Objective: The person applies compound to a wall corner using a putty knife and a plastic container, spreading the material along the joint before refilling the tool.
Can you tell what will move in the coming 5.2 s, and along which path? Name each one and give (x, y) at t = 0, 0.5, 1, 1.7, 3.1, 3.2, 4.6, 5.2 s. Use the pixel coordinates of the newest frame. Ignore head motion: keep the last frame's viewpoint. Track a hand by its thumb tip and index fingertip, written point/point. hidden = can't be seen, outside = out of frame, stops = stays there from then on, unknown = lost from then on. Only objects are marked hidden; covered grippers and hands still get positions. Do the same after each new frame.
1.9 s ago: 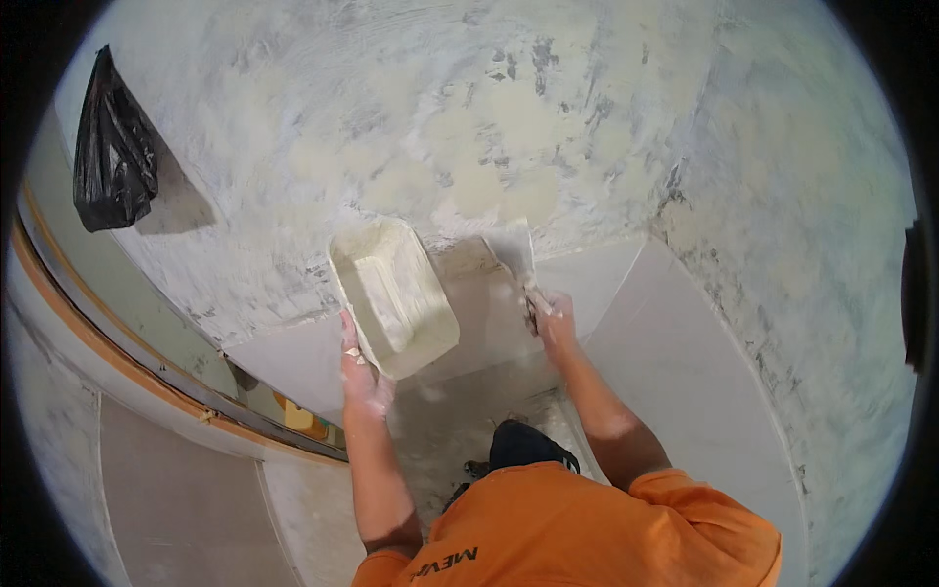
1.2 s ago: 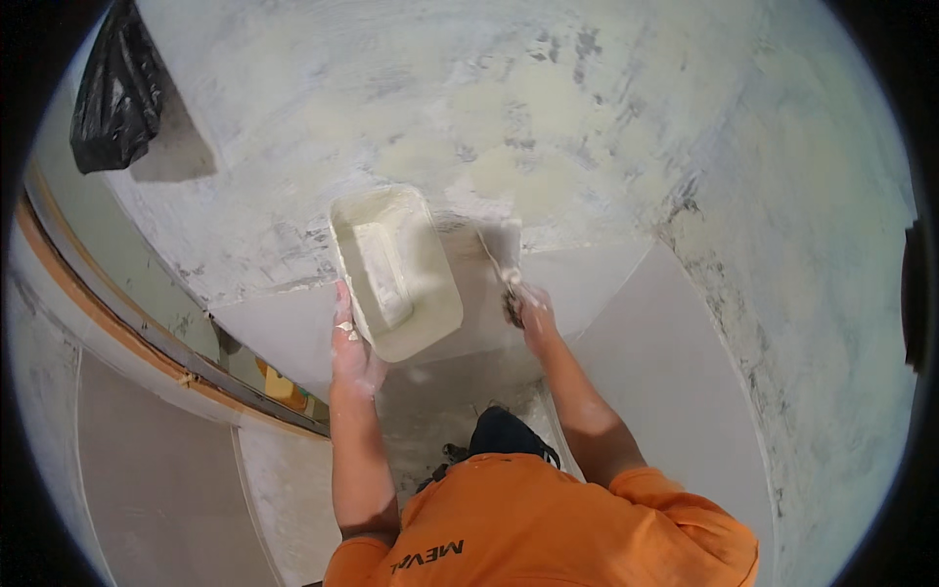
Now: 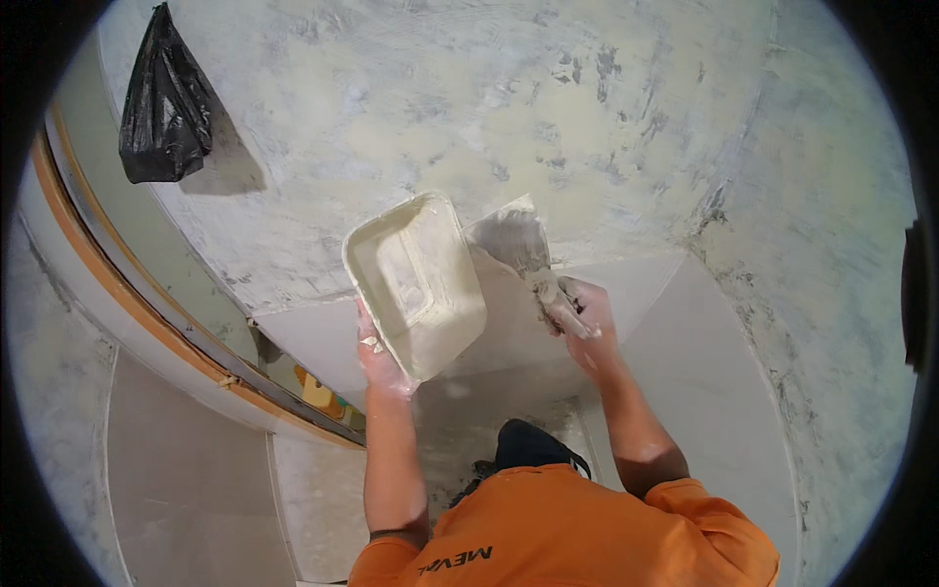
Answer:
white plastic container: (414, 283) (389, 299) (392, 301) (362, 323) (391, 304) (391, 301) (330, 260) (273, 245)
metal putty knife: (531, 264) (472, 308) (444, 341) (430, 353) (404, 335) (404, 333) (490, 190) (421, 131)
left hand: (358, 299)/(392, 272) (337, 318)/(356, 288) (339, 315)/(359, 285) (337, 327)/(363, 300) (363, 330)/(385, 305) (364, 329)/(386, 305) (278, 303)/(306, 266) (226, 288)/(255, 245)
right hand: (548, 298)/(545, 308) (501, 348)/(492, 308) (472, 372)/(466, 354) (463, 374)/(463, 372) (426, 366)/(438, 373) (424, 366)/(436, 373) (524, 221)/(494, 250) (468, 161)/(459, 123)

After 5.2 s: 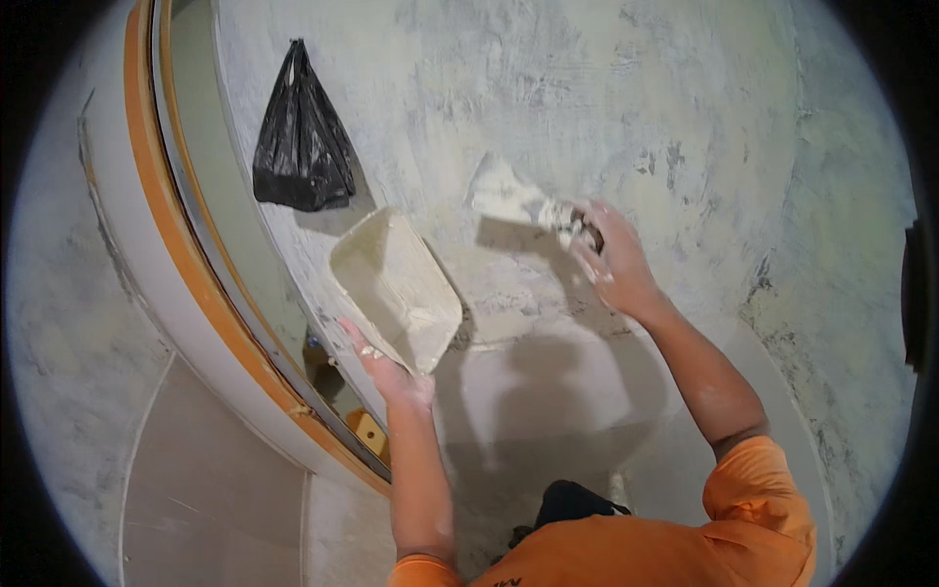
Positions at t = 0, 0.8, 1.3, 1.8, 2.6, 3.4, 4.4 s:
white plastic container: (393, 289) (415, 293) (421, 298) (419, 298) (391, 299) (406, 294) (404, 285)
metal putty knife: (537, 210) (540, 157) (528, 217) (496, 216) (472, 243) (539, 289) (563, 344)
left hand: (344, 318)/(372, 287) (363, 318)/(393, 290) (375, 320)/(402, 294) (370, 320)/(399, 293) (350, 323)/(374, 293) (362, 317)/(389, 288) (363, 310)/(386, 279)
right hand: (574, 239)/(568, 206) (549, 190)/(555, 166) (530, 244)/(529, 256) (514, 240)/(513, 255) (489, 257)/(487, 276) (550, 308)/(550, 321) (569, 346)/(566, 368)

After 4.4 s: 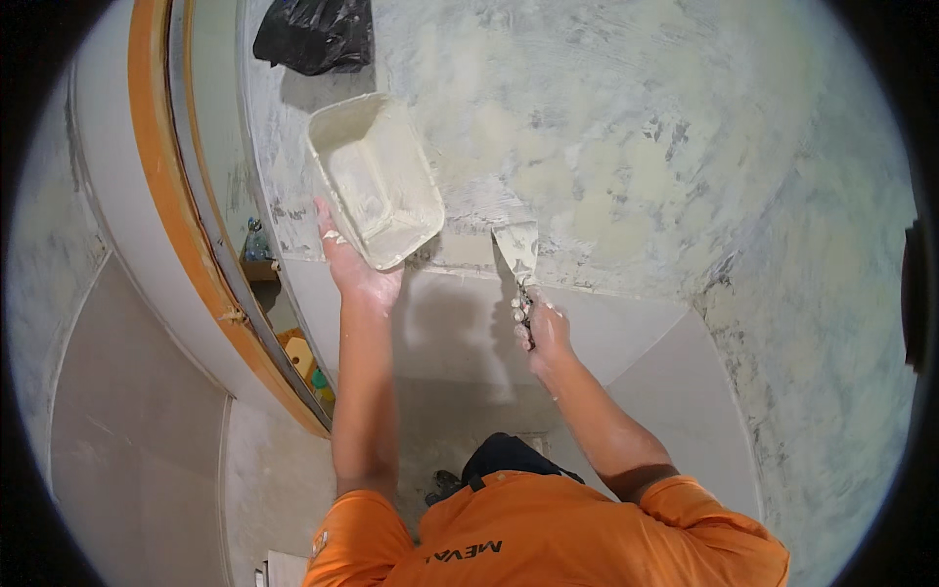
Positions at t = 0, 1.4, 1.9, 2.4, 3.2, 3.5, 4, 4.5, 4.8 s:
white plastic container: (374, 181) (401, 211) (421, 213) (452, 225) (440, 232) (436, 228) (463, 229) (450, 219) (452, 227)
metal putty knife: (522, 279) (523, 255) (513, 270) (522, 288) (519, 306) (526, 299) (631, 215) (607, 199) (631, 184)
left hand: (324, 198)/(355, 172) (345, 227)/(380, 208) (362, 234)/(399, 218) (395, 250)/(428, 233) (398, 276)/(396, 238) (391, 264)/(406, 237) (415, 246)/(425, 232) (403, 237)/(414, 221) (407, 242)/(425, 224)
right hand: (528, 283)/(523, 304) (528, 308)/(532, 284) (520, 317)/(524, 287) (527, 317)/(531, 294) (534, 341)/(521, 335) (541, 339)/(526, 329) (633, 258)/(622, 234) (605, 238)/(625, 209) (615, 220)/(635, 191)

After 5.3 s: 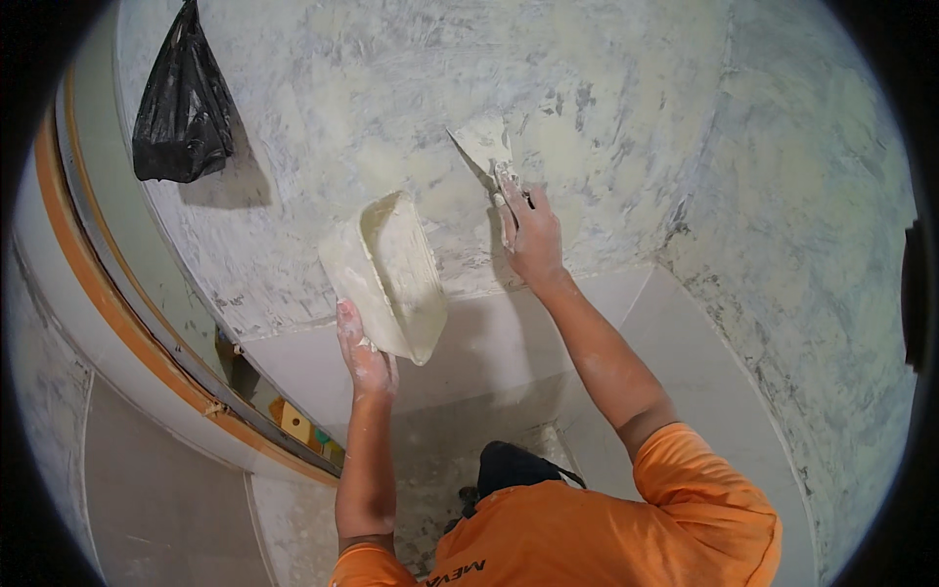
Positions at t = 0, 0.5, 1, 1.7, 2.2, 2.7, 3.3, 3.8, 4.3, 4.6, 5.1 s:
white plastic container: (384, 276) (391, 280) (386, 280) (391, 277) (395, 282) (405, 279) (412, 279) (404, 295) (417, 322) (431, 343) (452, 373)
metal putty knife: (499, 170) (529, 219) (486, 185) (498, 198) (525, 297) (518, 284) (541, 257) (547, 313) (525, 313) (525, 317) (567, 350)
left hand: (335, 304)/(357, 280) (337, 304)/(363, 283) (332, 306)/(359, 286) (345, 301)/(370, 281) (349, 301)/(374, 284) (351, 300)/(377, 279) (358, 296)/(385, 279) (362, 310)/(386, 295) (372, 332)/(401, 319) (390, 348)/(410, 342) (408, 370)/(430, 367)
right hand: (504, 210)/(506, 177) (530, 243)/(532, 213) (486, 227)/(492, 194) (502, 243)/(506, 215) (529, 319)/(531, 301) (519, 310)/(521, 284) (538, 287)/(546, 259) (552, 342)/(559, 317) (533, 346)/(535, 319) (536, 343)/(532, 319) (582, 362)/(575, 354)

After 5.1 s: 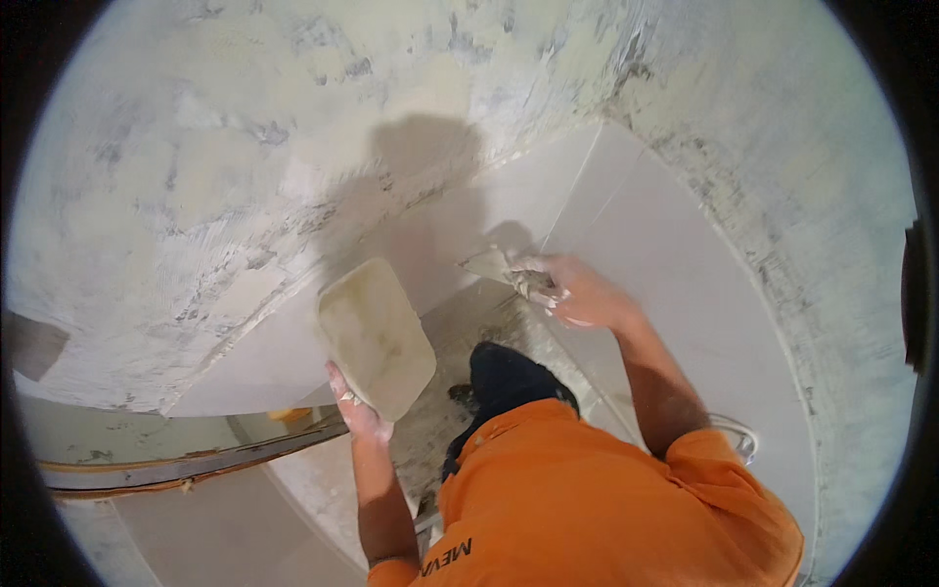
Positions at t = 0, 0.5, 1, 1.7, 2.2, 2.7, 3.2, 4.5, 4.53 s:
white plastic container: (376, 338) (386, 309) (296, 336) (370, 317) (441, 273) (514, 246) (368, 423) (346, 426) (341, 432)
metal putty knife: (511, 273) (558, 191) (452, 187) (493, 193) (582, 238) (589, 276) (503, 423) (519, 409) (520, 401)
left hand: (323, 364)/(349, 336) (332, 340)/(355, 310) (268, 379)/(282, 345) (325, 354)/(343, 321) (382, 303)/(410, 270) (431, 287)/(463, 247) (350, 487)/(352, 421) (337, 480)/(348, 424) (331, 481)/(339, 428)
right hand: (535, 287)/(523, 274) (562, 202)/(540, 198) (445, 239)/(480, 190) (505, 241)/(515, 185) (593, 283)/(567, 258) (602, 309)/(582, 295) (537, 442)/(519, 407) (547, 413)/(530, 418) (545, 405)/(529, 408)

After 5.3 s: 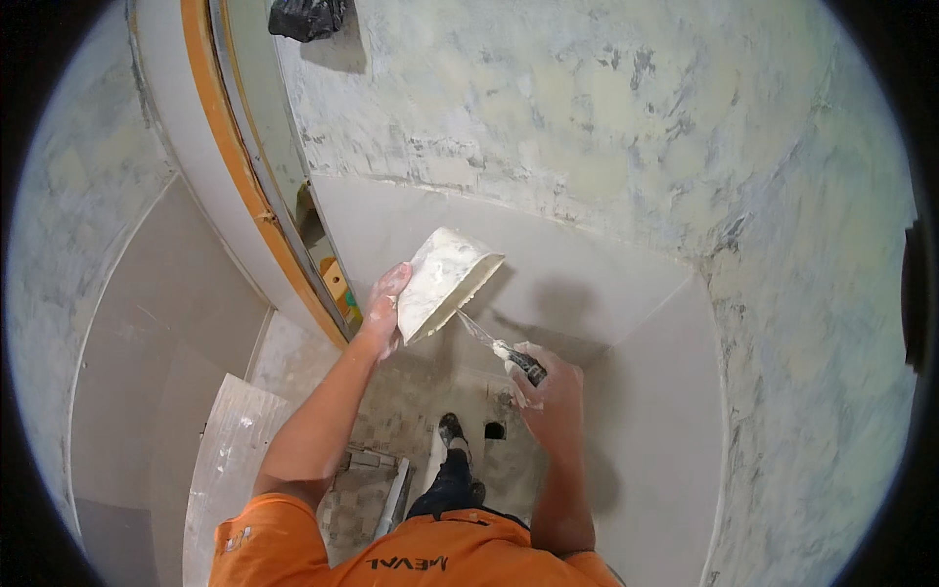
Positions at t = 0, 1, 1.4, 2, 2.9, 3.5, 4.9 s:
white plastic container: (445, 283) (431, 307) (372, 249) (266, 213) (304, 233) (273, 235) (309, 205)
metal putty knife: (500, 348) (457, 357) (460, 278) (377, 173) (359, 184) (337, 171) (341, 184)
left hand: (405, 261)/(425, 266) (419, 283)/(417, 290) (331, 235)/(358, 243) (238, 228)/(266, 221) (268, 232)/(291, 228) (251, 232)/(270, 218) (280, 202)/(300, 195)
right hand: (515, 372)/(523, 351) (492, 362)/(482, 354) (491, 302)/(473, 292) (393, 181)/(375, 188) (370, 196)/(364, 188) (344, 187)/(341, 186) (349, 188)/(351, 194)

